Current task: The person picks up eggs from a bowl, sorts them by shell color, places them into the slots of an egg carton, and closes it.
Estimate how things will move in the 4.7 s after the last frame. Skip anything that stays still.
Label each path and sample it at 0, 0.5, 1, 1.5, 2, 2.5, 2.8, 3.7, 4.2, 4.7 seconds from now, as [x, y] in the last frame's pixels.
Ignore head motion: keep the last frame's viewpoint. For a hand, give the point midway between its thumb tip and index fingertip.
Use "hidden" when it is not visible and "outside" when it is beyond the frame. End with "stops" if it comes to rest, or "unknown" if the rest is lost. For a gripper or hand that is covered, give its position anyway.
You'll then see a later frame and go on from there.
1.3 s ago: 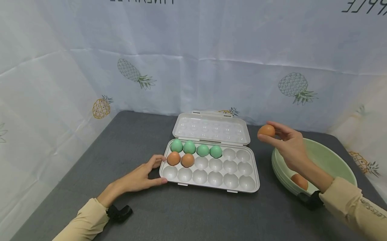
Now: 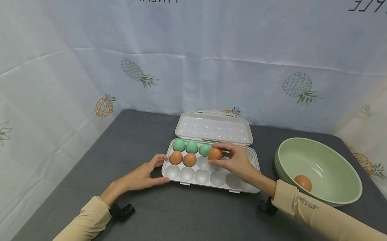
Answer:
brown egg: [215, 155] [204, 161] stops
right hand: [211, 156] [200, 163] [199, 164] [199, 165] [199, 164] [204, 159] [210, 151] [277, 147] [300, 157] [298, 167]

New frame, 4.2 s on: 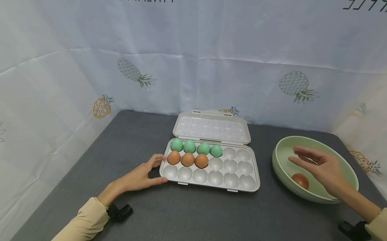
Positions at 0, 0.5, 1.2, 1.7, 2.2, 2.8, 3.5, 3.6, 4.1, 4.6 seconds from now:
brown egg: [300, 181] [300, 181] [300, 179] [291, 170] [287, 166] [285, 157] [277, 146] [275, 146] [250, 149] [225, 161]
right hand: [297, 155] [295, 166] [296, 175] [288, 168] [284, 166] [286, 156] [277, 145] [274, 145] [248, 149] [224, 161]

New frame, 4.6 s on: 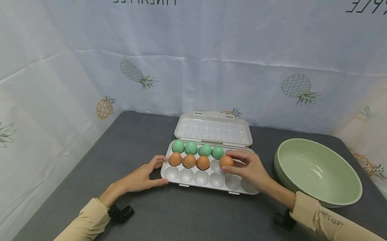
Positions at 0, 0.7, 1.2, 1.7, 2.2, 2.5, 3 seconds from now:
brown egg: [227, 163] [217, 165] stops
left hand: [167, 173] [167, 172] [167, 172] [167, 172] [165, 167] [166, 156] unknown
right hand: [225, 163] [216, 167] [232, 155] [254, 150] stops

